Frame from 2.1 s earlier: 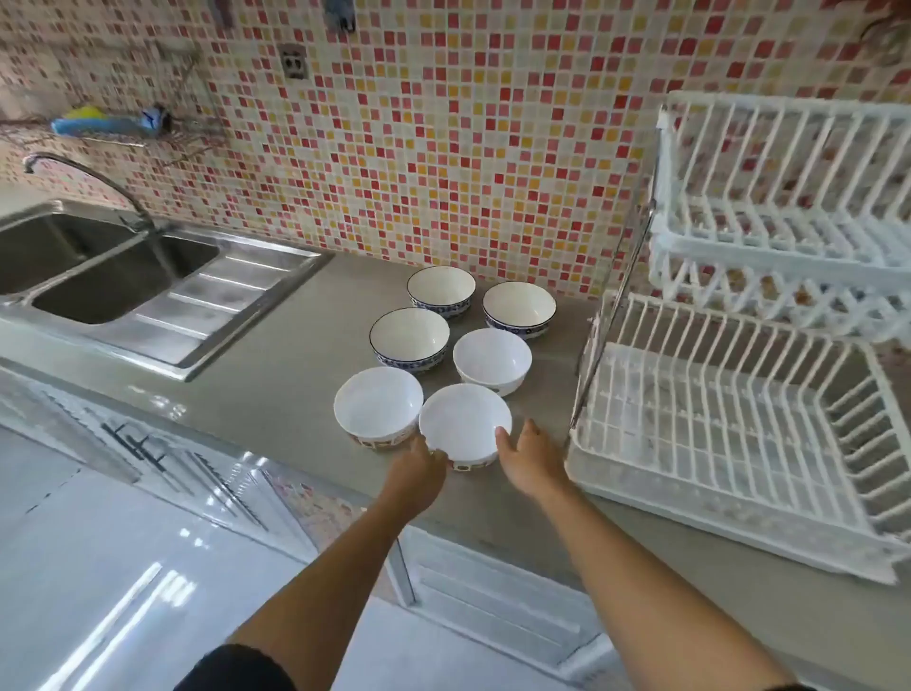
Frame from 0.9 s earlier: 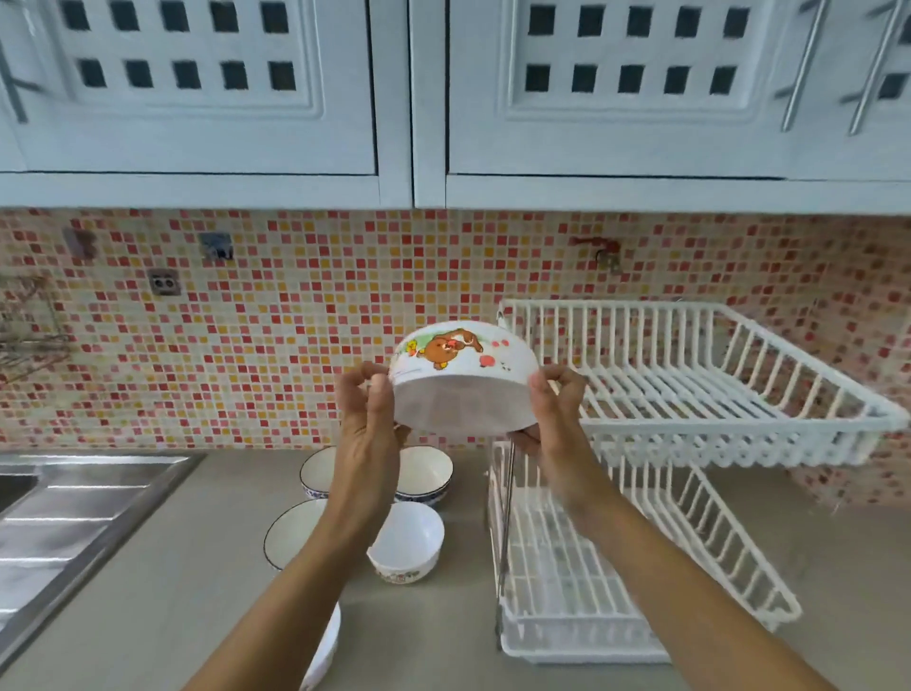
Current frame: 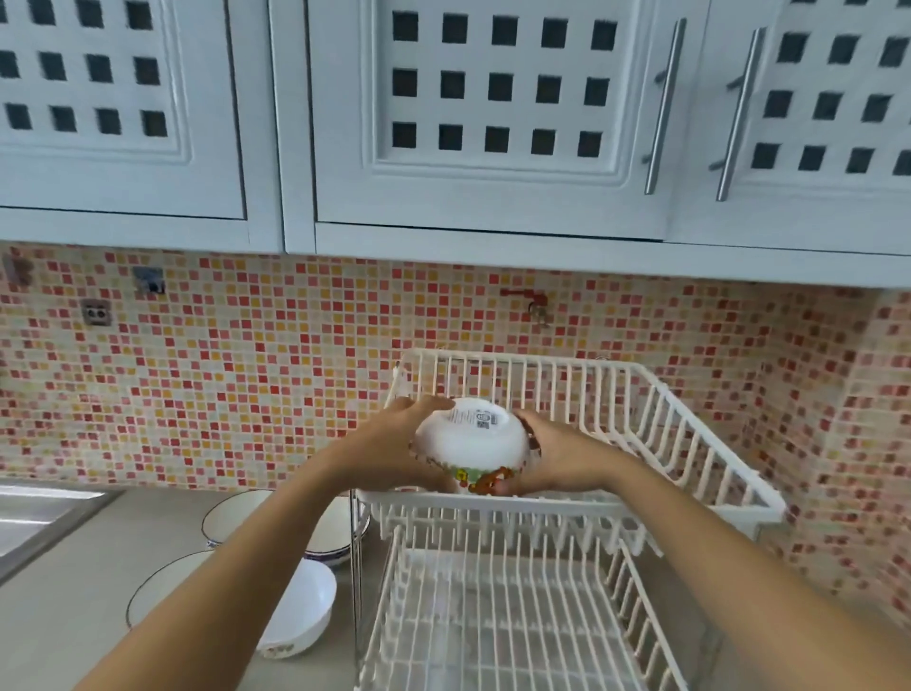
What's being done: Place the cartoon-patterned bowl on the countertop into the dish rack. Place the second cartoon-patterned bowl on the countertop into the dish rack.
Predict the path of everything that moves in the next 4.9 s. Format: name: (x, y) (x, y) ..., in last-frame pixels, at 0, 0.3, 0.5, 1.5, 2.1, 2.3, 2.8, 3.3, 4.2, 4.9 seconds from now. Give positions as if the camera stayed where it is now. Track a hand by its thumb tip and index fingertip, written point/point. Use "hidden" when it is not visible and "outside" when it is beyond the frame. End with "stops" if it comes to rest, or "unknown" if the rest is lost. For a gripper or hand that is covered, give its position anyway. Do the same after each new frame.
white cartoon-patterned bowl: (474, 443) (478, 431) (478, 421) (456, 441) stops
white cartoon-patterned bowl: outside outside outside outside outside outside outside (119, 568) (477, 368) (477, 416)
left hand: (457, 483)/(455, 400) (456, 474)/(459, 401) (460, 461)/(457, 394) (322, 385)/(306, 346) (82, 661)/(74, 621) outside outside/(34, 684) (59, 587)/(60, 565) (476, 383)/(451, 333) (479, 433)/(453, 379)
right hand: (489, 486)/(494, 410) (487, 481)/(487, 406) (489, 465)/(487, 396) (356, 374)/(382, 334) (138, 638)/(200, 584) (145, 679)/(205, 628) outside (158, 538)/(202, 549) (489, 399)/(513, 345) (492, 447)/(503, 388)

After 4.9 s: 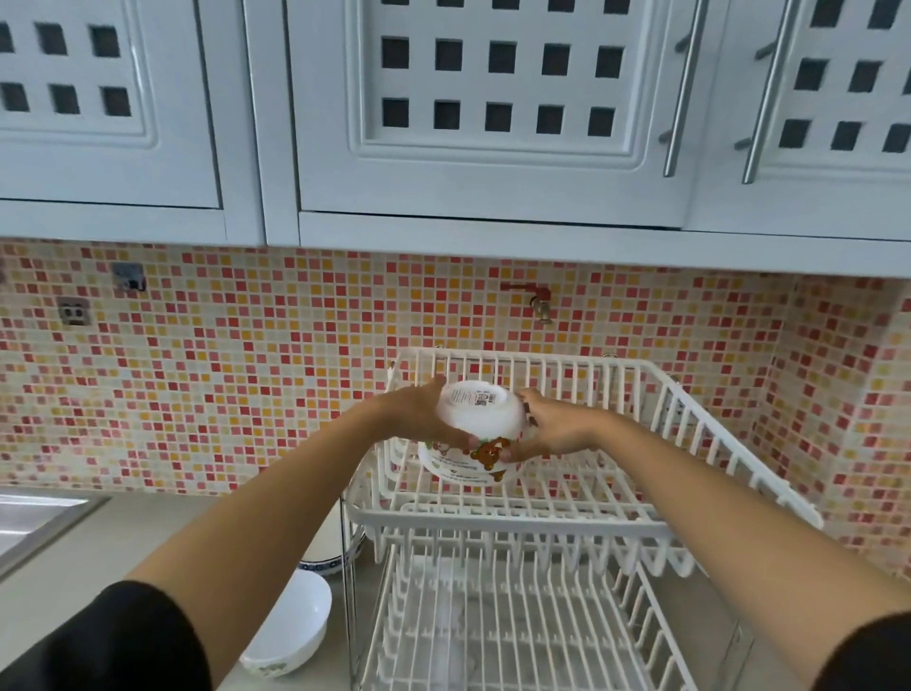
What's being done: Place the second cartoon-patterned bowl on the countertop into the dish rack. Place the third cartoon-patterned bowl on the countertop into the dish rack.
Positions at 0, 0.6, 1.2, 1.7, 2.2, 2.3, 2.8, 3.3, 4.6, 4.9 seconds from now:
white cartoon-patterned bowl: (289, 624) (289, 624) (279, 622) (309, 636) (283, 629) (264, 621) (250, 406) (447, 391) (483, 434) (503, 432)
left hand: (481, 442)/(451, 382) (267, 407)/(267, 385) (194, 625)/(186, 631) (245, 651)/(236, 657) (200, 659)/(190, 641) (173, 639)/(175, 613) (20, 424)/(85, 423) (400, 473)/(378, 320) (410, 439)/(380, 336) (246, 461)/(239, 381)
right hand: (495, 456)/(505, 391) (278, 405)/(317, 351) (263, 607)/(301, 590) (311, 645)/(339, 628) (280, 632)/(300, 615) (248, 609)/(277, 606) (135, 463)/(212, 402) (414, 482)/(476, 326) (488, 464)/(502, 355) (276, 470)/(309, 380)

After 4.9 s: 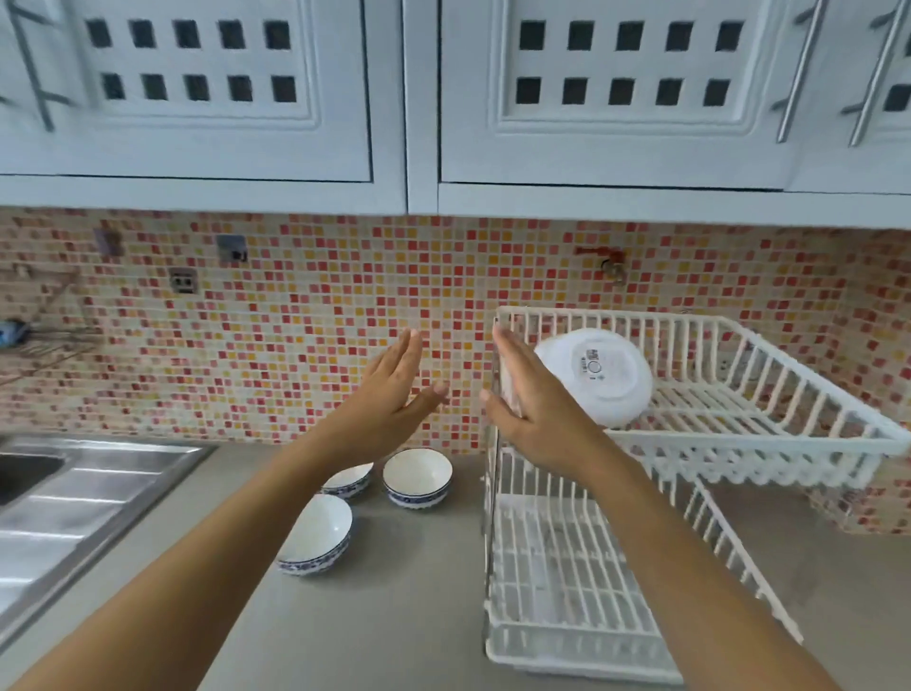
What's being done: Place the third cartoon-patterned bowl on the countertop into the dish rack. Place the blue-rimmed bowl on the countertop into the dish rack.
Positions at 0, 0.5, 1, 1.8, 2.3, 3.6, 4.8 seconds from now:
blue-rimmed floral bowl: (316, 534) (316, 534) (307, 548) (301, 487) (411, 355) (742, 339) (703, 386)
left hand: (437, 389)/(413, 328) (274, 554)/(250, 517) (273, 536)/(241, 532) (235, 491)/(231, 457) (324, 355)/(315, 311) (786, 362)/(734, 282) (683, 403)/(688, 346)
right hand: (467, 394)/(480, 325) (320, 551)/(346, 510) (330, 515)/(350, 516) (341, 467)/(339, 472) (476, 350)/(483, 332) (807, 381)/(759, 302) (738, 407)/(711, 352)

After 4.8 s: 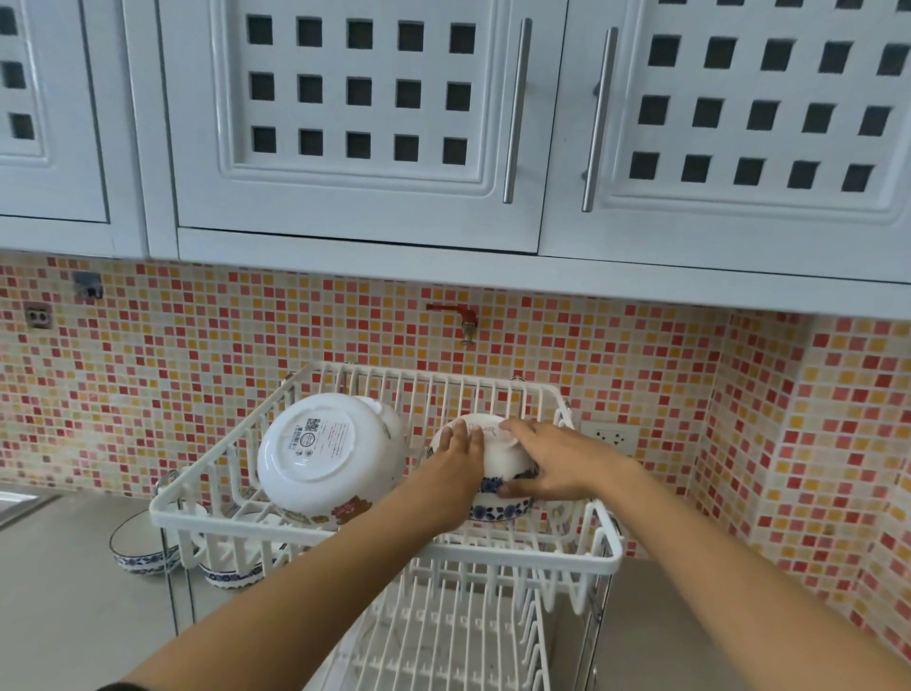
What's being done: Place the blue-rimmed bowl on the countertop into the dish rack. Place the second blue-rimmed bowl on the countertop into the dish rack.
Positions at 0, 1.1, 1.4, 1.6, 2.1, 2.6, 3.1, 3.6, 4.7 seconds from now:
blue-rimmed floral bowl: (485, 464) (465, 481) stops
blue-rimmed patterned bowl: (235, 563) (235, 563) (235, 563) (235, 563) (235, 563) (241, 545) (210, 564) (28, 549) (435, 390)
left hand: (453, 484)/(472, 416) (277, 360)/(290, 319) (3, 420)/(33, 390) outside (73, 595)/(76, 593) (200, 558)/(191, 560) (150, 575)/(166, 542) outside (392, 423)/(422, 334)
right hand: (497, 495)/(502, 425) (327, 359)/(354, 312) (43, 425)/(109, 363) (18, 500)/(97, 447) (179, 565)/(229, 552) (257, 552)/(274, 570) (227, 581)/(228, 588) (60, 518)/(104, 528) (458, 453)/(480, 331)

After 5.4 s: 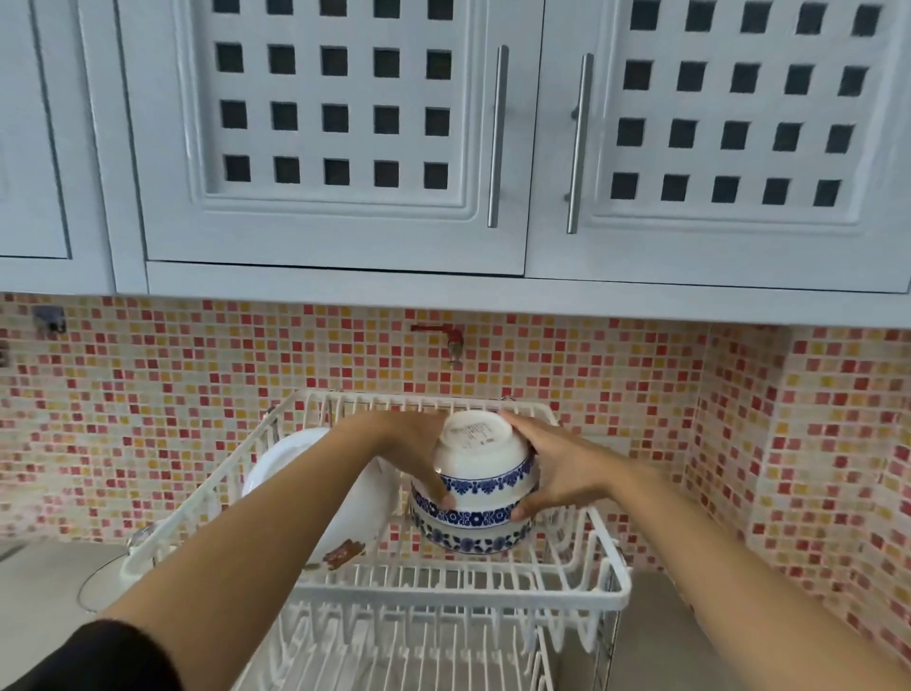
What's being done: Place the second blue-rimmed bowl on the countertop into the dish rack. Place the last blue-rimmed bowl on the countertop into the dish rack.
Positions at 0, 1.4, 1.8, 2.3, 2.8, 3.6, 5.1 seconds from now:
blue-rimmed patterned bowl: (475, 469) (454, 500) stops
blue-rimmed floral bowl: (105, 586) (105, 586) (105, 586) (105, 586) (133, 583) (11, 574) (475, 468)
left hand: (457, 511)/(464, 426) (87, 458)/(122, 425) outside (23, 604)/(20, 599) (87, 597)/(77, 582) outside (448, 516)/(439, 391)
right hand: (506, 522)/(492, 406) (94, 461)/(162, 402) outside/(64, 514) (119, 573)/(172, 561) (165, 581)/(191, 576) (74, 569)/(102, 543) (504, 541)/(497, 436)

